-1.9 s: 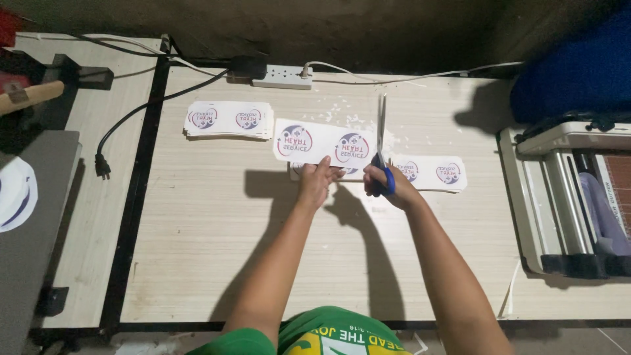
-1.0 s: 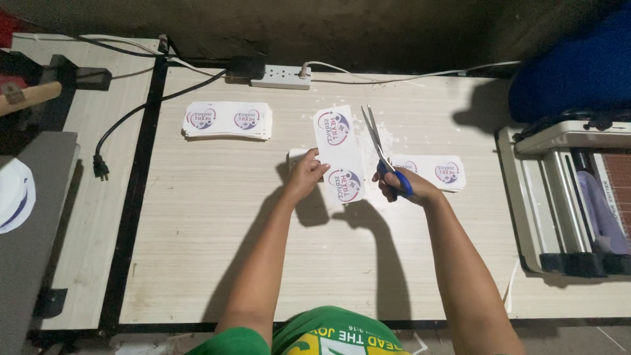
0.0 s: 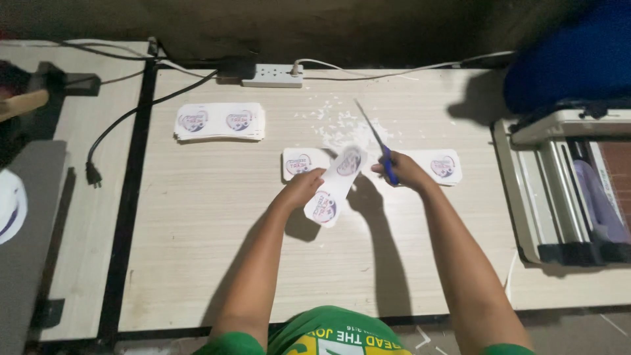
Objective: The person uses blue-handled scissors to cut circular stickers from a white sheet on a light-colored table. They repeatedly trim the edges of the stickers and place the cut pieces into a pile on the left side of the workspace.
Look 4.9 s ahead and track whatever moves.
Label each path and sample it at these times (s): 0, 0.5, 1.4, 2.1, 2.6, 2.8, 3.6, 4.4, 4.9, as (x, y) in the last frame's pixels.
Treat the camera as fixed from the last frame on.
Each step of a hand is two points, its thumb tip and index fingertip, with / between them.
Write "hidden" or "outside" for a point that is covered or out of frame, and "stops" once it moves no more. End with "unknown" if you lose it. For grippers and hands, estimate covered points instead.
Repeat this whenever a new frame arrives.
blue-handled scissors: (384, 151) (453, 140) (456, 144) (341, 158) (345, 158) (348, 154) (368, 158) (387, 128) (382, 131)
white two-logo sticker sheet: (335, 185) (402, 165) (417, 153) (423, 161) stops
white two-logo sticker sheet: (311, 163) (311, 163) (311, 163) (311, 163) (318, 166) (318, 166) (305, 138) (325, 132) (324, 133)
left hand: (324, 180)/(326, 171) (371, 165)/(369, 149) (390, 151)/(389, 141) (305, 180)/(302, 162) (303, 171)/(302, 171) (302, 161)/(302, 162) (307, 148)/(310, 146) (320, 152)/(327, 153) (311, 150)/(319, 148)
right hand: (370, 167)/(376, 169) (432, 152)/(437, 152) (450, 157)/(456, 152) (352, 170)/(350, 154) (354, 169)/(356, 165) (356, 165)/(357, 158) (353, 166)/(359, 155) (365, 143)/(369, 137) (360, 147)/(363, 144)

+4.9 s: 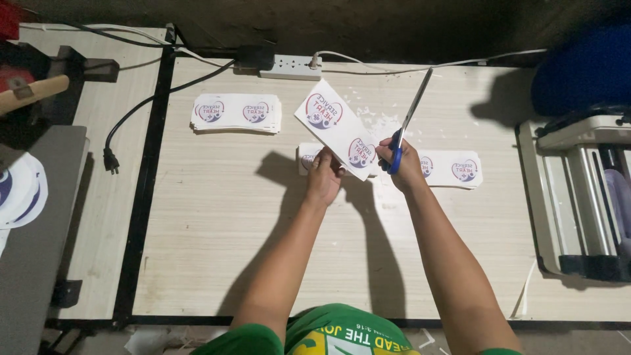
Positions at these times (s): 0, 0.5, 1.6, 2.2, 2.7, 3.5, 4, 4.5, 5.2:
blue-handled scissors: (401, 133) (430, 133) (385, 165) (381, 167) (384, 170) (393, 156) (393, 156) (394, 151) (411, 124)
white two-logo sticker sheet: (341, 131) (371, 131) (322, 128) (322, 126) (328, 133) (345, 154) (344, 152) (345, 156) (345, 130)
white two-logo sticker sheet: hidden (331, 154) (344, 170) stops
left hand: (327, 148)/(335, 147) (329, 166)/(336, 166) (321, 140)/(327, 139) (321, 139)/(328, 137) (323, 142)/(321, 133) (336, 154)/(332, 132) (335, 152)/(331, 131) (339, 154)/(337, 131) (349, 146)/(356, 145)
right hand: (377, 148)/(381, 145) (406, 142)/(410, 139) (381, 182)/(372, 181) (385, 182)/(369, 183) (384, 183)/(377, 190) (398, 170)/(385, 176) (401, 170)/(384, 176) (384, 163)/(388, 171) (384, 139)/(385, 139)

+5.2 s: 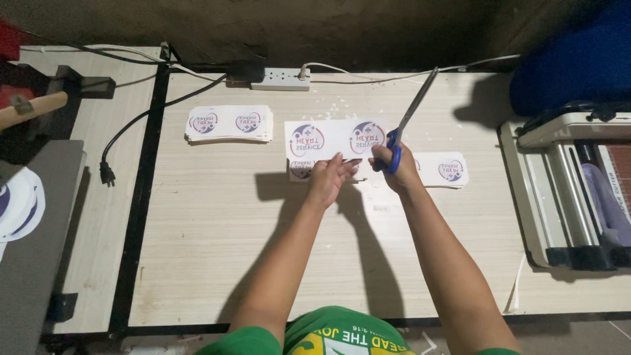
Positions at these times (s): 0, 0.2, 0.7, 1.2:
blue-handled scissors: (399, 131) (386, 149) (378, 167) (380, 172)
white two-logo sticker sheet: (336, 139) (329, 137) (323, 136) (321, 136)
left hand: (341, 154)/(348, 153) (328, 151)/(334, 154) (320, 150)/(325, 153) (316, 149)/(317, 152)
right hand: (374, 146)/(376, 146) (373, 161)/(372, 165) (381, 181)/(371, 186) (375, 183)/(373, 191)

